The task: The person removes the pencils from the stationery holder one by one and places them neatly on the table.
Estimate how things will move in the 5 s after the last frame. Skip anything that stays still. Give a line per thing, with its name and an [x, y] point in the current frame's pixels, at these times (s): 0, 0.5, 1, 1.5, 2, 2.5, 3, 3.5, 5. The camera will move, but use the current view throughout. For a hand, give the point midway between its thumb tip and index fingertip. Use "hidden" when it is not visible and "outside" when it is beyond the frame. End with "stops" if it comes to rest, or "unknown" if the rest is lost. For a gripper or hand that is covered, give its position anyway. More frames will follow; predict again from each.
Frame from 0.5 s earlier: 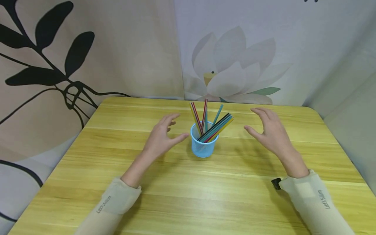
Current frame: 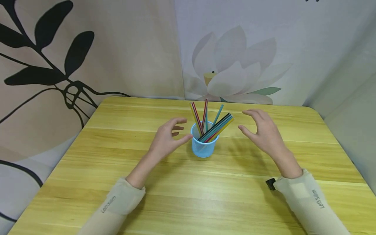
yellow pencil: [222, 130] [222, 130] [222, 130] [222, 130] [222, 130] [221, 130] [222, 129] [224, 127] [237, 115]
right hand: [238, 119] [235, 120] [233, 122] [230, 123] [228, 124] [224, 123] [223, 122] [228, 119] [248, 98]

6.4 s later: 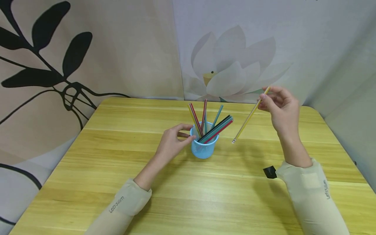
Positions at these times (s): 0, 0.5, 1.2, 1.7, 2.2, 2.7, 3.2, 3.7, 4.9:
yellow pencil: [251, 115] [252, 119] [247, 127] [244, 129] [239, 134] [237, 135] [235, 138] [235, 140] [234, 142]
right hand: [258, 93] [256, 97] [248, 103] [245, 107] [239, 111] [237, 113] [233, 119] [232, 121] [231, 122]

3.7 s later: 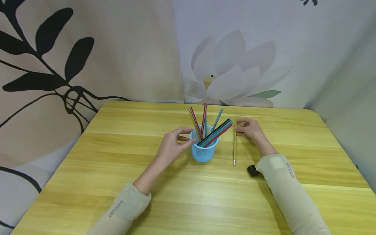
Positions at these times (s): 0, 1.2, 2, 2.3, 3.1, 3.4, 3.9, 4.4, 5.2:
red pencil: [220, 135] [220, 135] [220, 135] [220, 135] [220, 135] [220, 135] [220, 135] [220, 133] [225, 128]
right hand: [232, 124] [231, 125] [233, 127] [232, 127] [225, 131] [221, 134] [220, 133] [218, 128] [230, 119]

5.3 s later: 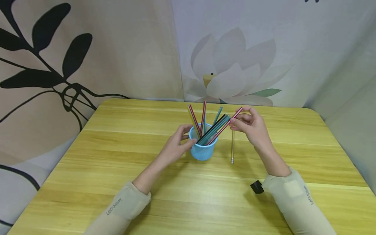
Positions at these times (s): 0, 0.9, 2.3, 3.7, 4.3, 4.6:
red pencil: [226, 125] [235, 119] [248, 120] [248, 130] [247, 135] [246, 136]
right hand: [231, 117] [246, 105] [257, 104] [251, 113] [248, 116] [246, 119]

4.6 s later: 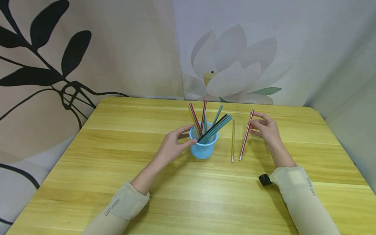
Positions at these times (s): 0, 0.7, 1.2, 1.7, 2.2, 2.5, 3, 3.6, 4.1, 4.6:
red pencil: [247, 135] [244, 138] [242, 140] [242, 141] stops
right hand: [247, 117] [241, 123] [240, 125] [238, 127] [238, 128] [237, 127] [237, 127] [238, 127] [237, 127] [235, 127]

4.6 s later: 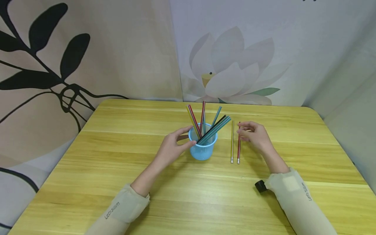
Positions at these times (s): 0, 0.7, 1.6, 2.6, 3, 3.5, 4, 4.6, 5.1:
blue pencil: [216, 131] [216, 131] [217, 131] [220, 129] [224, 127] [227, 125] [232, 121] [250, 118] [256, 126]
right hand: [234, 128] [228, 127] [219, 127] [225, 119] [231, 115] [235, 111] [244, 107] [261, 101] [262, 106]

